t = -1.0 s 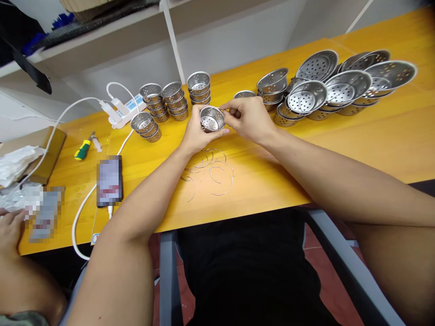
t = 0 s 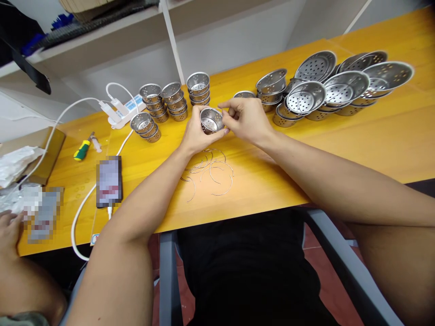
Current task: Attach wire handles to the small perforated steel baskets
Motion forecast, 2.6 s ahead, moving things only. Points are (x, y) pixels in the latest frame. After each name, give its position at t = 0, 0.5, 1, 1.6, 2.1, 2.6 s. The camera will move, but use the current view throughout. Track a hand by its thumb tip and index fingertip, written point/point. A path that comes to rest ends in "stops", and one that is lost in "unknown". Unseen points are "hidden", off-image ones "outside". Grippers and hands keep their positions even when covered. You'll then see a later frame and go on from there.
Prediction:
small perforated steel basket with wire handle: (211, 120) (210, 121) (210, 121) (206, 118) (209, 119) (222, 128)
left hand: (226, 134)/(210, 109) (221, 135)/(212, 111) (223, 132)/(214, 109) (219, 127)/(207, 102) (220, 133)/(208, 103) (225, 146)/(215, 105)
right hand: (213, 116)/(214, 114) (216, 122)/(219, 118) (214, 127)/(220, 121) (214, 120)/(213, 120) (211, 134)/(205, 125) (215, 139)/(204, 119)

